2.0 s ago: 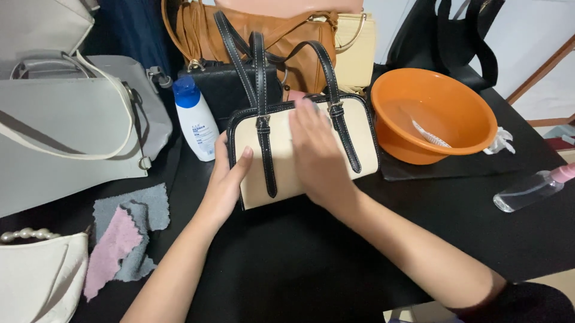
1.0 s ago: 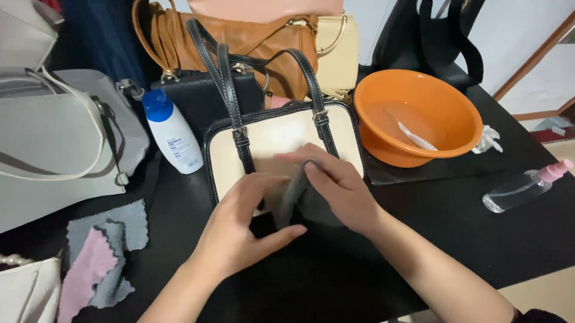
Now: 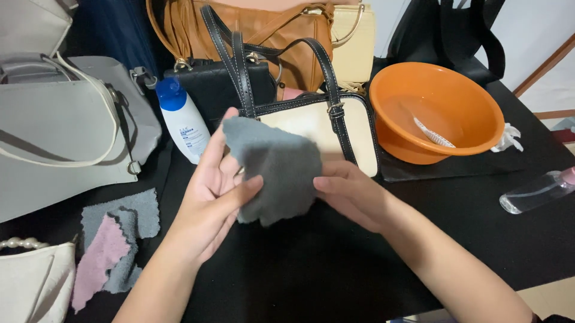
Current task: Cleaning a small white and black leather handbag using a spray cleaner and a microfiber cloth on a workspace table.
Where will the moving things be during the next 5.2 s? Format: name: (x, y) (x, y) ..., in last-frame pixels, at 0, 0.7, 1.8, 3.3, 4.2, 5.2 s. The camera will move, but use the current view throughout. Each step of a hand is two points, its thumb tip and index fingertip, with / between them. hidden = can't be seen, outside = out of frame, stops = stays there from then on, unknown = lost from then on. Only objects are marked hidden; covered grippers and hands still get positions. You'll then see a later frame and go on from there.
green-gray microfiber cloth: (277, 170) (298, 198) (377, 119) (329, 102) (265, 214) (264, 185)
white handbag with black trim and straps: (304, 144) (304, 144) (304, 144) (292, 170) (296, 160) (299, 163)
left hand: (261, 180)/(232, 112) (246, 187)/(273, 190) (233, 160)/(199, 138) (272, 159)/(240, 129) (229, 116)/(233, 132) (235, 128)/(241, 138)
right hand: (313, 182)/(291, 183) (332, 184)/(319, 212) (370, 138)/(369, 115) (323, 113)/(324, 85) (272, 184)/(255, 188) (267, 212)/(246, 199)

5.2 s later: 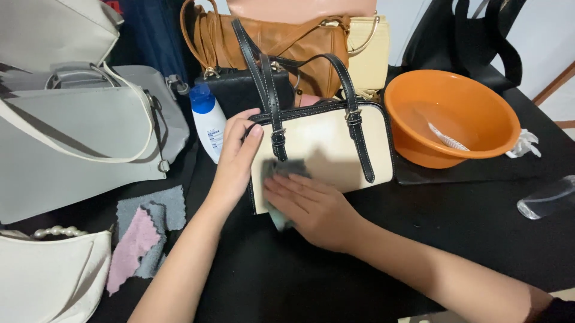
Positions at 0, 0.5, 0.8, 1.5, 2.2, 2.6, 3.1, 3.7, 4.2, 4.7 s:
green-gray microfiber cloth: (283, 179) (360, 109) (309, 125) (362, 134) (318, 217) (396, 76) (332, 152) (443, 110) (380, 130) (398, 224)
left hand: (257, 127)/(262, 136) (281, 139)/(267, 141) (279, 131)/(264, 149) (259, 122)/(265, 146) (253, 127)/(265, 141) (253, 126)/(263, 142) (256, 131)/(266, 138) (255, 131)/(264, 139) (253, 128)/(264, 144) (253, 129)/(262, 143)
right hand: (285, 205)/(266, 192) (370, 121)/(362, 98) (290, 151)/(287, 119) (382, 128)/(379, 98) (354, 221)/(320, 220) (391, 105)/(384, 81) (366, 173)/(338, 154) (480, 108)/(459, 91) (391, 167)/(367, 142) (413, 187)/(386, 177)

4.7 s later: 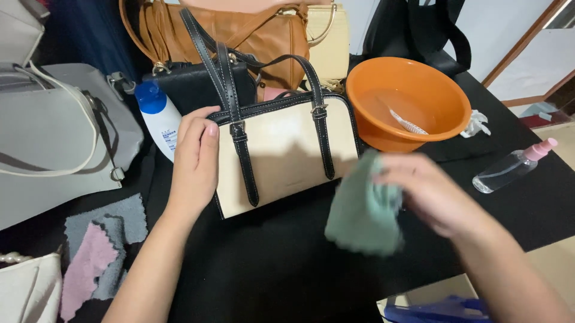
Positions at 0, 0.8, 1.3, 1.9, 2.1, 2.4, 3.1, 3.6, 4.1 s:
green-gray microfiber cloth: (364, 208) (287, 200) (333, 100) (256, 175) (244, 176) (252, 174) (269, 129) (289, 211) (221, 148)
left hand: (208, 123)/(221, 139) (211, 129)/(221, 133) (232, 164)/(227, 106) (243, 134)/(226, 123) (240, 131)/(226, 125) (240, 137)/(227, 117) (238, 141)/(228, 116) (201, 131)/(210, 100) (192, 127)/(211, 111)
right hand: (375, 171)/(350, 163) (287, 229)/(273, 218) (356, 91)/(349, 68) (251, 201)/(249, 195) (235, 201)/(235, 198) (256, 203)/(249, 201) (260, 164)/(243, 155) (305, 195)/(269, 187) (236, 178)/(212, 165)

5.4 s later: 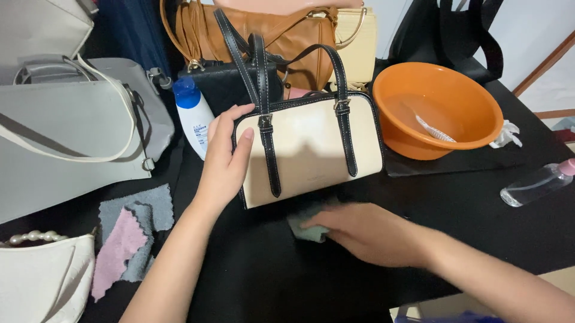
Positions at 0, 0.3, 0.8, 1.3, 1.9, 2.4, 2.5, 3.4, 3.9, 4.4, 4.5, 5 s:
green-gray microfiber cloth: (310, 226) (343, 95) (322, 123) (386, 207) (375, 106) (332, 222) (321, 235) (301, 165) (348, 145) (296, 113) (295, 120) (289, 190)
left hand: (249, 128)/(252, 100) (249, 129)/(252, 101) (247, 130)/(257, 113) (247, 131)/(256, 113) (246, 131)/(255, 112) (247, 131)/(257, 114) (247, 131)/(257, 114) (240, 126)/(253, 102) stops
right hand: (329, 229)/(303, 222) (355, 123)/(335, 102) (343, 154)/(315, 136) (411, 189)/(388, 185) (363, 140)/(352, 117) (346, 230)/(324, 221) (343, 231)/(320, 228) (305, 201)/(285, 188) (372, 117)/(356, 97) (284, 153)/(272, 134) (294, 160)/(277, 149) (300, 192)/(297, 202)

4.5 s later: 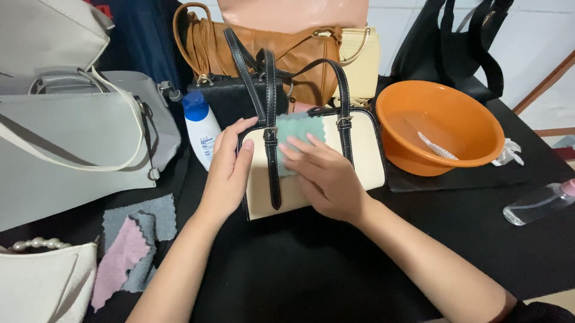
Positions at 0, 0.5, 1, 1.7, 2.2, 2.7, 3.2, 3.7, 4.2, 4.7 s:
green-gray microfiber cloth: (298, 135) (291, 204) (300, 178) (324, 166) (374, 244) (339, 221) (324, 213) (337, 231) (242, 118) (251, 176)
left hand: (249, 139)/(256, 114) (250, 140)/(258, 115) (256, 155)/(268, 131) (285, 156)/(290, 155) (312, 278)/(371, 222) (287, 168)/(364, 198) (287, 167)/(349, 206) (330, 219)/(345, 218) (239, 146)/(236, 89) (276, 202)/(265, 155)
right hand: (297, 174)/(280, 163) (302, 206)/(299, 215) (317, 143)/(300, 154) (362, 116)/(368, 112) (342, 207)/(344, 209) (323, 186)/(320, 178) (326, 238)/(316, 236) (375, 212)/(338, 191) (303, 195)/(296, 155) (297, 207)/(296, 155)

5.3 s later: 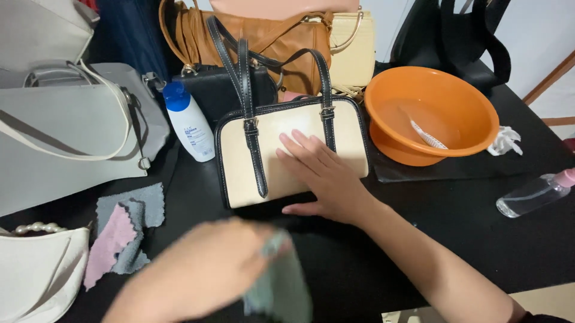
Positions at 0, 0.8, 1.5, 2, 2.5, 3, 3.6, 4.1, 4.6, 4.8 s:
green-gray microfiber cloth: (281, 283) (276, 151) (325, 127) (309, 120) (324, 177) (346, 171) (393, 109) (339, 111) (339, 133) (339, 187)
white handbag with black trim and straps: (291, 153) (289, 151) (298, 166) (287, 158) (290, 159) (288, 149) (286, 153) (283, 155) stops
left hand: (290, 247)/(267, 262) (305, 184)/(293, 143) (302, 127)/(306, 117) (323, 164)/(327, 125) (342, 224)/(345, 185) (322, 146)/(343, 159) (324, 132)/(301, 95) (316, 124)/(296, 102) (307, 115)/(291, 106) (307, 114)/(292, 104)
right hand: (284, 206)/(279, 150) (341, 133)/(360, 99) (360, 123)/(351, 104) (359, 121)/(348, 106) (361, 125)/(351, 106) (348, 136)/(359, 112) (398, 106)/(412, 111) (340, 106)/(341, 95) (334, 161)/(335, 156) (342, 194)/(337, 190)

